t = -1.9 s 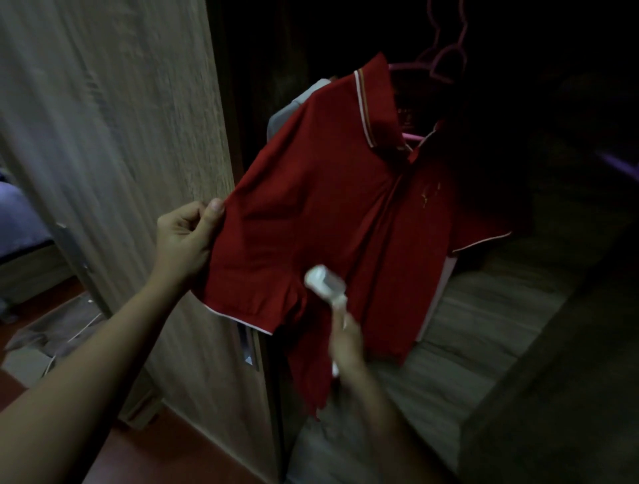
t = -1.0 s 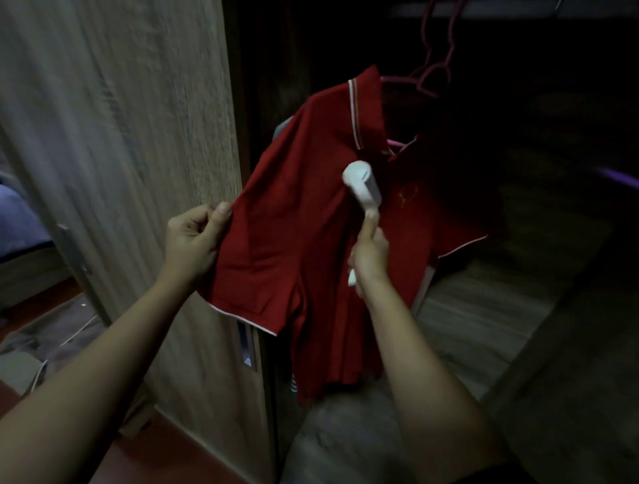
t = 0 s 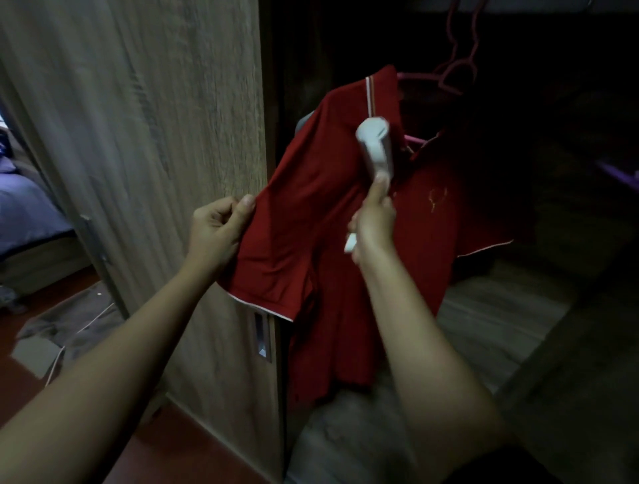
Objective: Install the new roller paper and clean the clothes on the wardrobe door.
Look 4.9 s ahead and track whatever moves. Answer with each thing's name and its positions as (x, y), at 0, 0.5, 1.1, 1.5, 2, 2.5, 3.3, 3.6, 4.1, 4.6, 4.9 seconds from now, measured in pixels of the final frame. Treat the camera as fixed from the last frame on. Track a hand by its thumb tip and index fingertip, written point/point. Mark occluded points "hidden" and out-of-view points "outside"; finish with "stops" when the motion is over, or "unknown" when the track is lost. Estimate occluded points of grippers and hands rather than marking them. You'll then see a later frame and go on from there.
white lint roller: (376, 152) (368, 162) (339, 327) (403, 172) (384, 289) (355, 283) (337, 280) (377, 316) outside hidden hidden
red polo shirt with white trim on a pink hanger: (351, 225) (353, 224) (365, 210) (361, 216) (365, 212) (363, 212) (367, 217) (376, 229) (415, 256) stops
left hand: (249, 197)/(239, 227) (249, 196)/(241, 227) (247, 195)/(237, 228) (251, 195)/(236, 227) (249, 196)/(237, 231) (247, 195)/(237, 231) (250, 199)/(238, 228) (268, 227)/(255, 253) (436, 415)/(433, 400) unknown
right hand: (374, 179)/(357, 203) (372, 187)/(361, 204) (340, 339)/(347, 344) (408, 202)/(401, 215) (397, 294)/(399, 305) (363, 303)/(359, 311) (343, 303)/(341, 314) (384, 341)/(378, 354) outside unknown

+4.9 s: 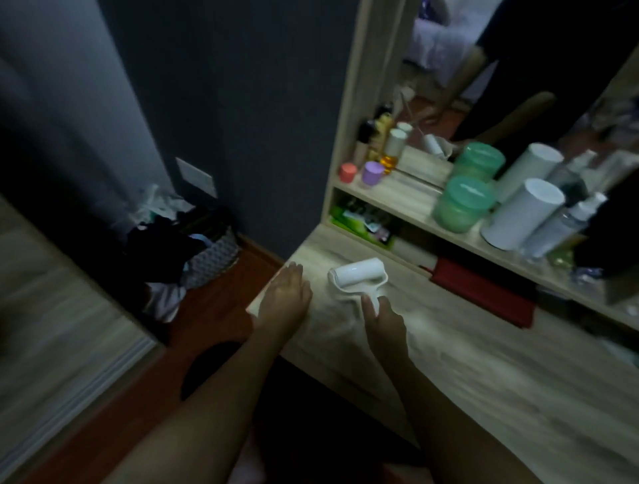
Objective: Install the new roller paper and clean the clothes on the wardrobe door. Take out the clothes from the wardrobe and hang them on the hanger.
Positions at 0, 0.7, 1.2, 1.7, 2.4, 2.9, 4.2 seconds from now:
white lint roller: (359, 278) (399, 300) hidden hidden hidden hidden hidden
left hand: (304, 291)/(300, 290) (352, 300)/(342, 276) (143, 39)/outside unknown
right hand: (364, 294)/(369, 308) (403, 311)/(413, 315) (223, 9)/(239, 11) unknown

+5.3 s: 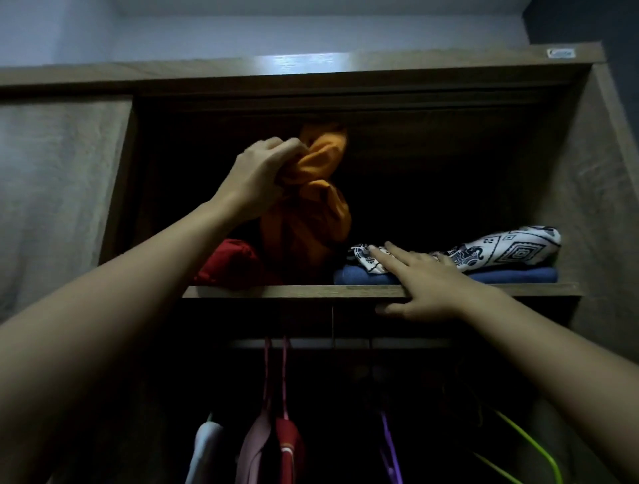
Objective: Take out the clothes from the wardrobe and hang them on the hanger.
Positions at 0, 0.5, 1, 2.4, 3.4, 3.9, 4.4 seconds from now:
orange T-shirt: (308, 205) (114, 142) hidden outside outside outside outside
left hand: (297, 180)/(305, 147) (261, 130)/(232, 32) (337, 465)/(331, 450) outside outside outside outside
right hand: (372, 308)/(372, 239) (250, 279)/(346, 87) outside outside outside/(554, 483) outside/(532, 452) outside

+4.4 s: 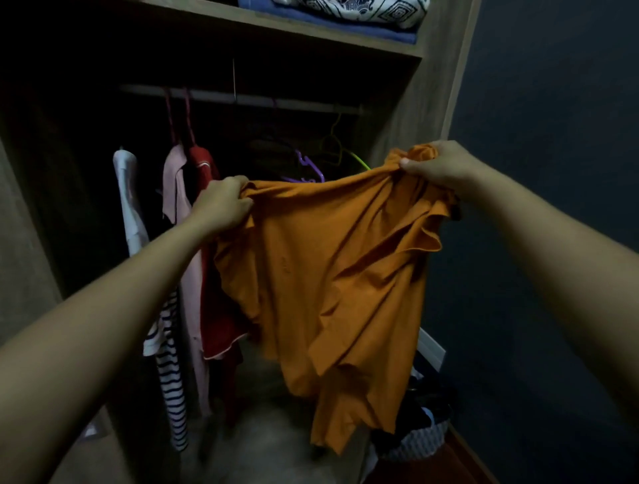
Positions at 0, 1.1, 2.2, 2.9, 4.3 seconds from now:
orange T-shirt: (334, 279) (301, 308) (275, 350) (339, 335) (371, 295)
purple plastic hanger: (303, 166) (303, 166) (303, 166) (303, 166) (293, 148)
left hand: (248, 197)/(253, 196) (318, 163)/(311, 156) (315, 205)/(317, 207) (249, 236)/(269, 235) (315, 167)/(322, 156)
right hand: (405, 162)/(417, 156) (328, 232)/(329, 246) (311, 251)/(314, 226) (378, 248)/(366, 225) (385, 213)/(381, 183)

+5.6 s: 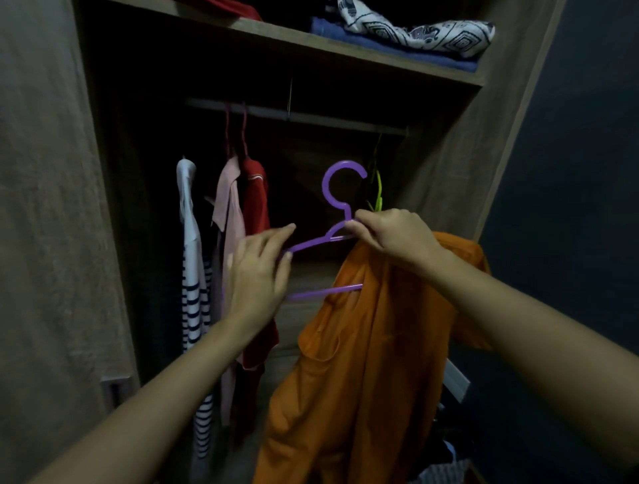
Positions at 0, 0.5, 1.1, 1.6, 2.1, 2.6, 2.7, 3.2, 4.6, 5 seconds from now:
red polo shirt with white trim on a pink hanger: (256, 220) (256, 220) (256, 220) (256, 220) (256, 220) (257, 277) (265, 261) (296, 236) (286, 199) (286, 199)
orange T-shirt: (369, 369) (380, 373) (317, 373) (293, 355) (314, 326) (350, 275) (343, 257) (327, 233) (350, 163) (350, 163)
purple plastic hanger: (341, 250) (375, 261) (345, 260) (325, 235) (346, 208) (347, 174) (347, 164) (324, 136) hidden hidden
red shirt with yellow stripe: (225, 8) (225, 8) (225, 8) (225, 8) (225, 8) (225, 8) (225, 8) (225, 8) (272, 5) outside
left hand: (295, 259)/(296, 240) (275, 339)/(275, 347) (264, 284)/(263, 268) (227, 239)/(229, 246) (303, 230)/(294, 236) (274, 180)/(244, 156) (278, 183)/(257, 161) (290, 180)/(267, 152) (263, 24)/outside (263, 18)/outside
right hand: (345, 224)/(358, 226) (385, 246)/(388, 247) (381, 258)/(383, 289) (379, 239)/(367, 244) (322, 220)/(311, 224) (332, 200)/(330, 188) (333, 196)/(330, 182) (310, 154)/(305, 147) (311, 60)/(311, 2) (302, 74)/outside

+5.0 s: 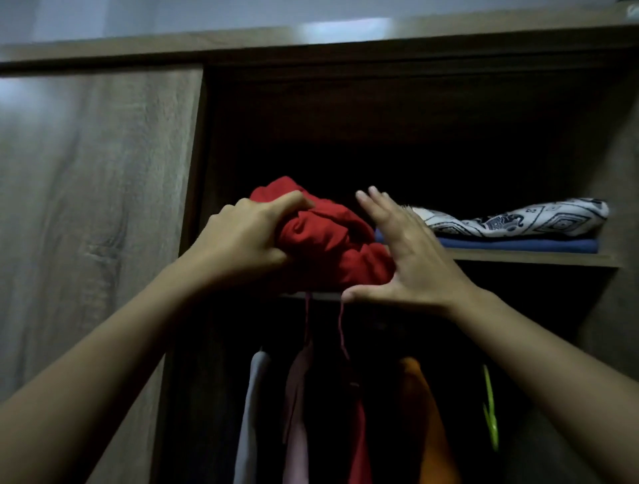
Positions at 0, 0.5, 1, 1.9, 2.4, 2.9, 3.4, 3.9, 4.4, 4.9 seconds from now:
red shirt with yellow stripe: (321, 239) outside outside outside outside outside outside outside outside outside
lime green hanger: (489, 404) (489, 404) (489, 404) (489, 404) (489, 404) (489, 404) (489, 404) (489, 404) (538, 391) (491, 428)
left hand: (306, 258)/(320, 209) (337, 465)/(326, 402) outside (376, 414)/(371, 425) (385, 413)/(384, 429) outside outside (541, 451)/(547, 461) (569, 384)/(559, 386) (492, 440)/(500, 419)
right hand: (344, 299)/(355, 190) outside/(375, 420) (508, 481)/outside (469, 476)/(466, 479) outside outside outside outside outside outside

